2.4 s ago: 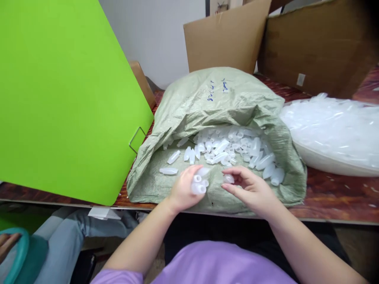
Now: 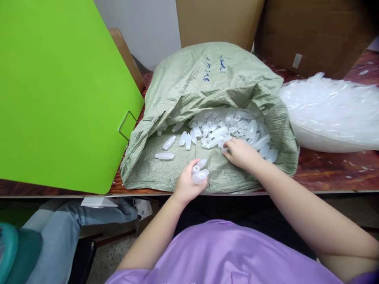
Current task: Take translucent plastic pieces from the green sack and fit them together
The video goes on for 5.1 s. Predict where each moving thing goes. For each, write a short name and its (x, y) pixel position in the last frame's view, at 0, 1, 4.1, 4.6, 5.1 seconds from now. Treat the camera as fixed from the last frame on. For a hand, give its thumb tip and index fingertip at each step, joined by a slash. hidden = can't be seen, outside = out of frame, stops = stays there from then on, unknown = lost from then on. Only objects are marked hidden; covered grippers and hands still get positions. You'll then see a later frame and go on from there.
bunch of translucent plastic bottles: (200, 174) (202, 188) hidden hidden (205, 176)
left hand: (204, 180)/(199, 162) (206, 188)/(202, 170) unknown
right hand: (224, 152)/(223, 148) (217, 191)/(205, 192) unknown

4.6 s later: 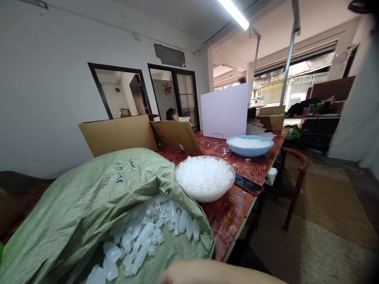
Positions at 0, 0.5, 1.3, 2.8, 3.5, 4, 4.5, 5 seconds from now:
right hand: outside/(153, 281) (153, 264)/(153, 251) outside outside outside outside outside outside

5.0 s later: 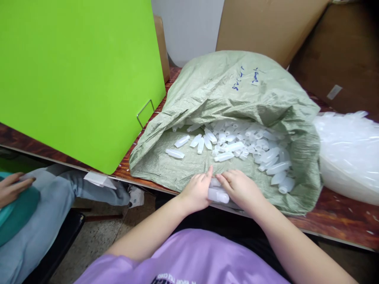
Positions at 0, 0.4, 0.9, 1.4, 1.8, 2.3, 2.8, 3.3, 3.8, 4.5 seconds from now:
bunch of translucent plastic bottles: (217, 192) (217, 194) (218, 192) (236, 197) (234, 176) (242, 192) (235, 164) (235, 169) (230, 170) (228, 170)
small translucent cap: hidden hidden hidden hidden (262, 171) (251, 185) (266, 188) (245, 183) (242, 180) (244, 180)
left hand: (211, 197)/(214, 166) (211, 196)/(215, 167) (210, 196)/(217, 171) (222, 197)/(229, 186) (226, 192)/(225, 181) (232, 200)/(238, 185) (244, 172)/(246, 165) (241, 169)/(244, 163) (235, 164)/(234, 161) (236, 165)/(232, 162)
right hand: (218, 179)/(222, 186) (216, 182)/(219, 186) (218, 175)/(219, 180) (243, 156)/(239, 152) (259, 172)/(255, 165) (249, 187)/(248, 180) (265, 193)/(268, 182) (247, 192)/(245, 182) (248, 180)/(240, 190) (239, 183)/(242, 177)

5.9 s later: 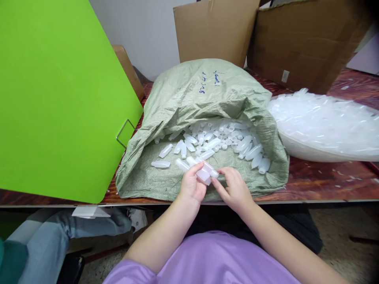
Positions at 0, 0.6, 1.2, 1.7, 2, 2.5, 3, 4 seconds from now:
bunch of translucent plastic bottles: (201, 170) (194, 176) (175, 194) (210, 219) hidden hidden hidden hidden
translucent plastic bottle: (161, 164) (161, 164) (161, 164) (161, 164) (161, 164) (161, 164) (197, 177) (207, 217)
small translucent cap: (216, 174) (209, 183) hidden hidden hidden hidden hidden hidden
small translucent cap: hidden hidden hidden hidden (212, 152) (222, 177) (222, 185) (220, 221)
left hand: (204, 163)/(201, 161) (198, 173)/(197, 169) (188, 204)/(182, 189) (218, 215)/(216, 214) unknown
right hand: (215, 179)/(216, 173) (205, 186)/(209, 190) (199, 176)/(204, 185) (194, 153)/(196, 149) (208, 156)/(206, 148) (220, 182)/(218, 172) (221, 192)/(218, 182) (231, 235)/(217, 236)

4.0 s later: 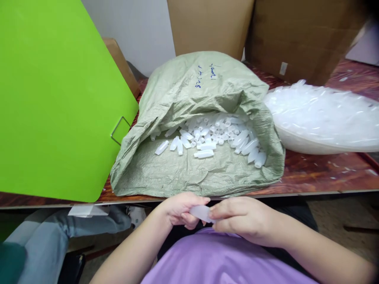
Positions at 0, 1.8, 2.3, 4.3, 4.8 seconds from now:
small translucent cap: (214, 216) (214, 205) hidden hidden hidden
left hand: (208, 197)/(203, 219) (213, 224)/(211, 216) (210, 230)/(213, 218) unknown
right hand: (225, 230)/(211, 231) (206, 186)/(208, 187) (219, 144)/(218, 142) unknown

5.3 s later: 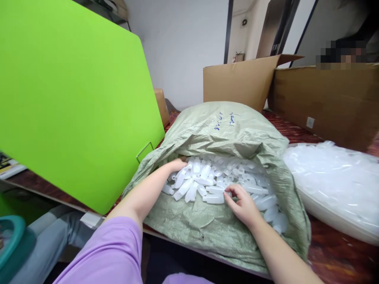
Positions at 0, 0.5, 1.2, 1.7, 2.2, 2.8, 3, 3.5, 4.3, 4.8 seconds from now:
translucent plastic bottle: hidden hidden (189, 200) (178, 207) (172, 211) (191, 221) (196, 221) (196, 220) (200, 222) (200, 221)
small translucent cap: (228, 195) (231, 190) (220, 224) (214, 222) (208, 219) (198, 221) (207, 223) stops
heap of translucent plastic bottles: (188, 181) (183, 184) (180, 177) stops
left hand: (190, 163)/(189, 162) (189, 184)/(180, 169) (193, 207)/(191, 189) (181, 213)/(180, 197) (168, 216)/(173, 200) (186, 234)/(200, 219) (187, 234)/(203, 223) (189, 233)/(204, 223) (190, 232)/(204, 217) (190, 232)/(202, 215)
right hand: (226, 194)/(226, 194) (228, 191)/(229, 186) (219, 229)/(216, 221) (211, 225)/(209, 219) (207, 224)/(205, 216) (206, 235)/(194, 226) (205, 230)/(204, 221) (206, 221)/(206, 225) (205, 231)/(204, 217) (208, 230)/(206, 219)

